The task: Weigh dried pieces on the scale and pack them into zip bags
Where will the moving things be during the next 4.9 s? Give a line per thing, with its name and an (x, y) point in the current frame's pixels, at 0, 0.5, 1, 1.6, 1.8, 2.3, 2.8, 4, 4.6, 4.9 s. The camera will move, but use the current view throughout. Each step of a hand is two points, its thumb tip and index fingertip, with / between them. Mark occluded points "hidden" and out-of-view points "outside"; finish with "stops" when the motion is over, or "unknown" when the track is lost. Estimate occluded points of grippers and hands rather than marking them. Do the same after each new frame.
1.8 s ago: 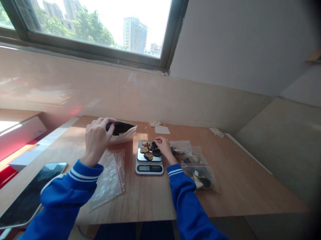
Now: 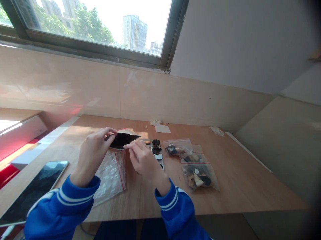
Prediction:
brown kraft paper pouch: (122, 140) (120, 144) (121, 146) (124, 147) (125, 148) (126, 146) (125, 146) hidden (119, 123) (119, 123)
small dark dried piece: hidden hidden hidden hidden hidden hidden hidden (167, 150) (144, 142) (143, 144)
left hand: (115, 134)/(116, 134) (112, 154)/(113, 153) (116, 156)/(117, 154) (117, 151)/(119, 148) (117, 147)/(119, 145) (117, 143)/(119, 142) (116, 142)/(117, 141) unknown
right hand: (132, 149)/(125, 147) (113, 156)/(111, 151) (111, 155)/(111, 153) (121, 162)/(115, 158) (131, 159)/(125, 154) (162, 153)/(157, 148) (165, 146)/(163, 143) (169, 151)/(170, 150) (145, 140)/(145, 141) (146, 141)/(146, 140)

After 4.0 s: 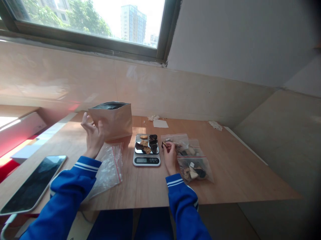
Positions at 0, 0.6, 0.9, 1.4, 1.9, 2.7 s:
small dark dried piece: (164, 145) (140, 137) stops
right hand: (165, 145)/(166, 144) (141, 135)/(141, 135) (142, 135)/(142, 135) (167, 153)/(164, 152) (165, 156)/(162, 154) (166, 157)/(162, 154)

